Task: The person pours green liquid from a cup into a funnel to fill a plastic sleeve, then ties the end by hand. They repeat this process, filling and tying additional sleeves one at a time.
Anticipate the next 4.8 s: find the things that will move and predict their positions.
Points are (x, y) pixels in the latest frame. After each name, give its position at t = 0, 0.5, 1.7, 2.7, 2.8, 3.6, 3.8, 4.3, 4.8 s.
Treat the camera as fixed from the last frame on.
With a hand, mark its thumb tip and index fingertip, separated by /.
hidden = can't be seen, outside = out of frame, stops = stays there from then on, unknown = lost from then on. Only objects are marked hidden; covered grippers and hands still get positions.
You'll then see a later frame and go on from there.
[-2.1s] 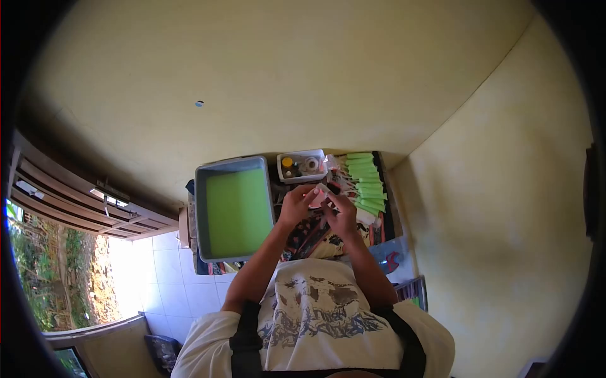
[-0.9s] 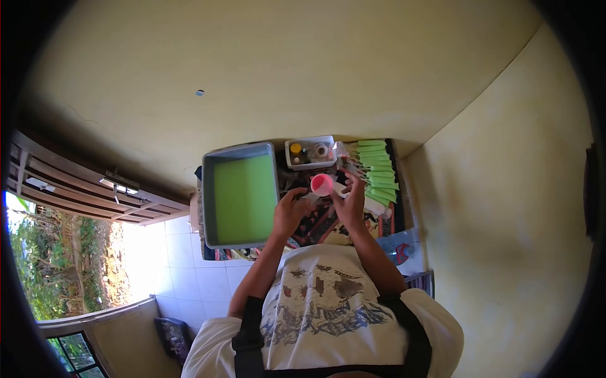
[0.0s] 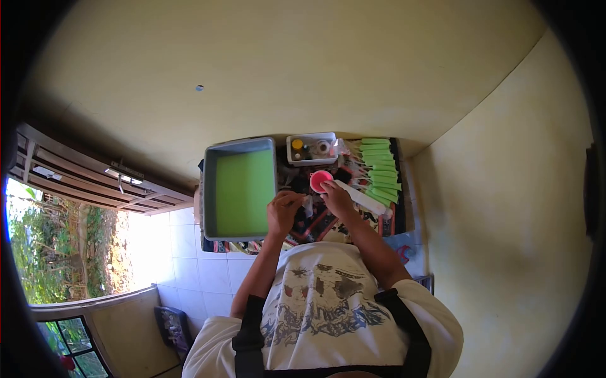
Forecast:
pink funnel: (321, 180) (325, 174) (295, 185) (294, 199) (290, 201) (204, 213) (196, 213) (192, 210) (214, 198)
white plastic cup: hidden (311, 183) (311, 183) (320, 182) (319, 183) (246, 184) (247, 188) (235, 195) (239, 174)
narrow plastic sleeve: (307, 203) (294, 198) (288, 205) (291, 220) (289, 222) (209, 231) (201, 231) (198, 228) (216, 219)
left hand: (302, 200)/(300, 191) (293, 197)/(284, 187) (295, 201)/(278, 180) (296, 214)/(285, 200) (294, 216)/(282, 202) (217, 225)/(198, 217) (210, 224)/(190, 216) (205, 221)/(185, 213) (224, 210)/(204, 198)
right hand: (322, 194)/(321, 186) (329, 186)/(331, 181) (297, 203)/(295, 195) (313, 193)/(330, 168) (313, 193)/(328, 168) (253, 189)/(245, 169) (254, 190)/(244, 178) (243, 203)/(235, 182) (245, 190)/(249, 150)

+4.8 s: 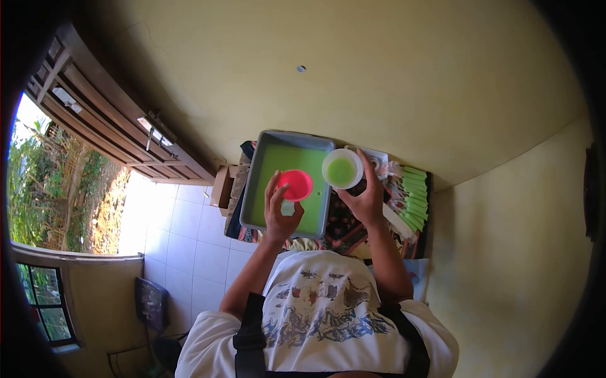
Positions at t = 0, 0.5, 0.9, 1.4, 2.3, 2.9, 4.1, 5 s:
pink funnel: (294, 185) (364, 186) (379, 186) (388, 185) (386, 181) (367, 178) (371, 197) (372, 197)
white plastic cup: (342, 169) (397, 174) (411, 176) (422, 174) (422, 170) (367, 195) (371, 206) hidden
narrow plastic sleeve: (288, 207) (355, 205) (371, 207) (382, 206) (382, 203) (365, 203) (368, 202) (384, 205)
left hand: (294, 199)/(285, 182) (360, 201)/(365, 182) (376, 202)/(380, 182) (383, 199)/(390, 180) (384, 196)/(389, 176) (369, 194)/(366, 173) (366, 201)/(362, 184) (380, 212)/(385, 198)
right hand: (337, 185)/(359, 149) (399, 189)/(405, 154) (411, 187)/(415, 159) (423, 185)/(423, 159) (421, 181)/(423, 156) (362, 205)/(377, 183) (366, 208)/(382, 185) (384, 210)/(382, 203)

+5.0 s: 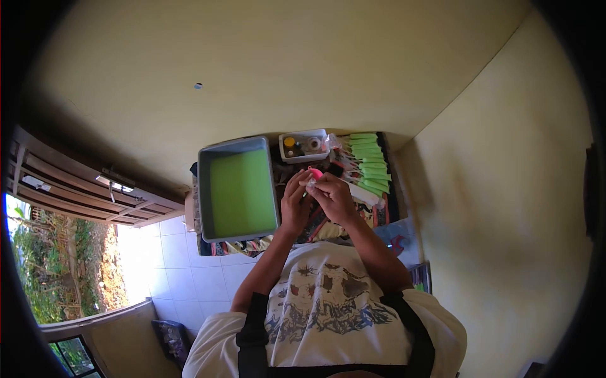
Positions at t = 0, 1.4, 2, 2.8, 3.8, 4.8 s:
narrow plastic sleeve: (311, 183) (381, 201) (386, 205) (355, 190) (350, 190) (363, 167)
left hand: (313, 191)/(311, 176) (369, 192)/(378, 194) (367, 197)/(375, 197) (359, 200)/(354, 210) (345, 187)/(342, 185) (364, 171)/(361, 168)
right hand: (309, 188)/(305, 182) (391, 210)/(386, 205) (403, 209)/(398, 207) (370, 187)/(364, 187) (350, 179)/(345, 180) (363, 166)/(368, 167)

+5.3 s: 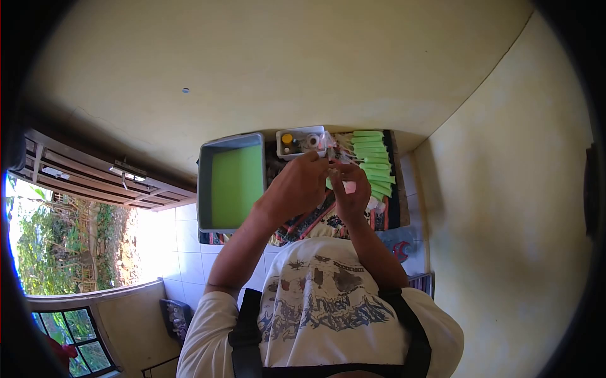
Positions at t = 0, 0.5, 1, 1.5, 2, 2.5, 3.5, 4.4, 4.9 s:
narrow plastic sleeve: (329, 180) (327, 188) (328, 185) (319, 187) (316, 180) (309, 182) (280, 177) (280, 186) (319, 170)
left hand: (327, 173)/(327, 173) (322, 175)/(323, 174) (324, 172)/(324, 167) (316, 174)/(313, 169) (306, 176)/(312, 170) (304, 183)/(305, 184) (275, 185)/(271, 178) (273, 189)/(273, 184) (316, 181)/(315, 177)
right hand: (331, 176)/(340, 178) (330, 170)/(338, 169) (329, 173)/(327, 169) (319, 179)/(323, 176) (316, 180)/(315, 177) (305, 186)/(309, 174) (279, 171)/(279, 172) (271, 171)/(271, 170) (323, 152)/(322, 149)

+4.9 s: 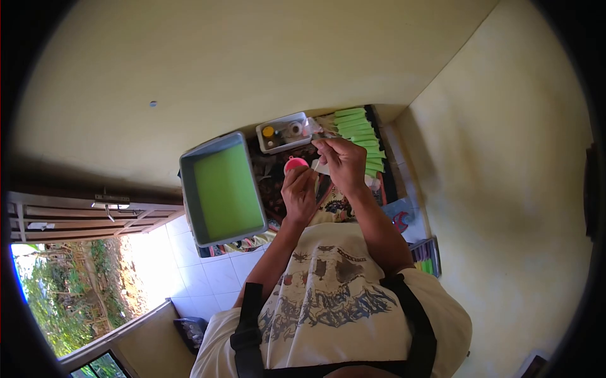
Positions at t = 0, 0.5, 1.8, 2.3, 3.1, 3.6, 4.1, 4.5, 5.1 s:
pink funnel: (295, 166) (295, 166) (295, 166) (295, 166) (295, 166) (294, 169) (294, 168) (297, 167) (269, 167)
narrow plastic sleeve: (315, 163) (358, 150) (362, 171) stops
narrow plastic sleeve: hidden hidden hidden (319, 166) (288, 175) (272, 188) (270, 188) (273, 188) (268, 194)
stack of empty plastic sleeves: (350, 176) (350, 176) (350, 176) (348, 176) (339, 187) stops
left hand: (314, 174)/(312, 170) (349, 144)/(352, 142) (282, 189)/(282, 179) (279, 188)/(282, 185) (287, 180)/(283, 171) (272, 189)/(268, 189) stops
right hand: (319, 143)/(316, 140) (362, 156)/(362, 144) (322, 178)/(319, 167) (318, 172)/(319, 170) (294, 170)/(294, 163) (292, 179)/(297, 156) (293, 183)/(294, 172) (294, 178)/(294, 173) (275, 185)/(276, 182)

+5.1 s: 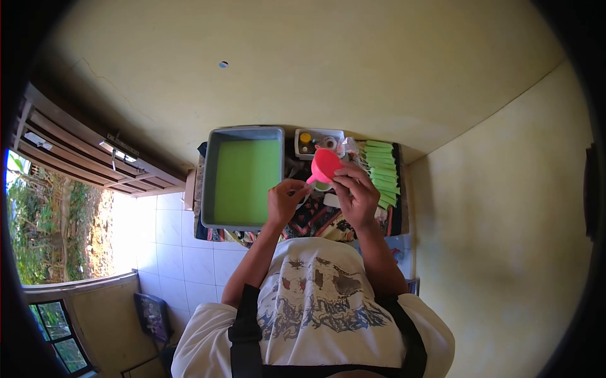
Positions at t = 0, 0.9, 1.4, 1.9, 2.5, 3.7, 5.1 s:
pink funnel: (326, 165) (302, 177) (280, 189) (227, 189) (205, 190) (314, 165) (323, 155)
white plastic cup: (322, 185) (322, 181) (322, 180) (264, 165) (257, 182) (335, 148) (342, 138)
narrow plastic sleeve: (307, 191) (295, 198) (276, 212) (229, 212) (206, 213) (303, 188) (316, 177)
left hand: (309, 189)/(304, 186) (301, 193)/(294, 174) (282, 203)/(270, 186) (237, 200)/(216, 187) (214, 202)/(193, 188) (311, 179)/(304, 154) (322, 170)/(314, 143)
right hand: (333, 182)/(337, 179) (304, 199)/(304, 187) (316, 192)/(332, 165) (267, 174)/(266, 149) (256, 183)/(245, 172) (344, 165)/(344, 127) (353, 155)/(349, 120)

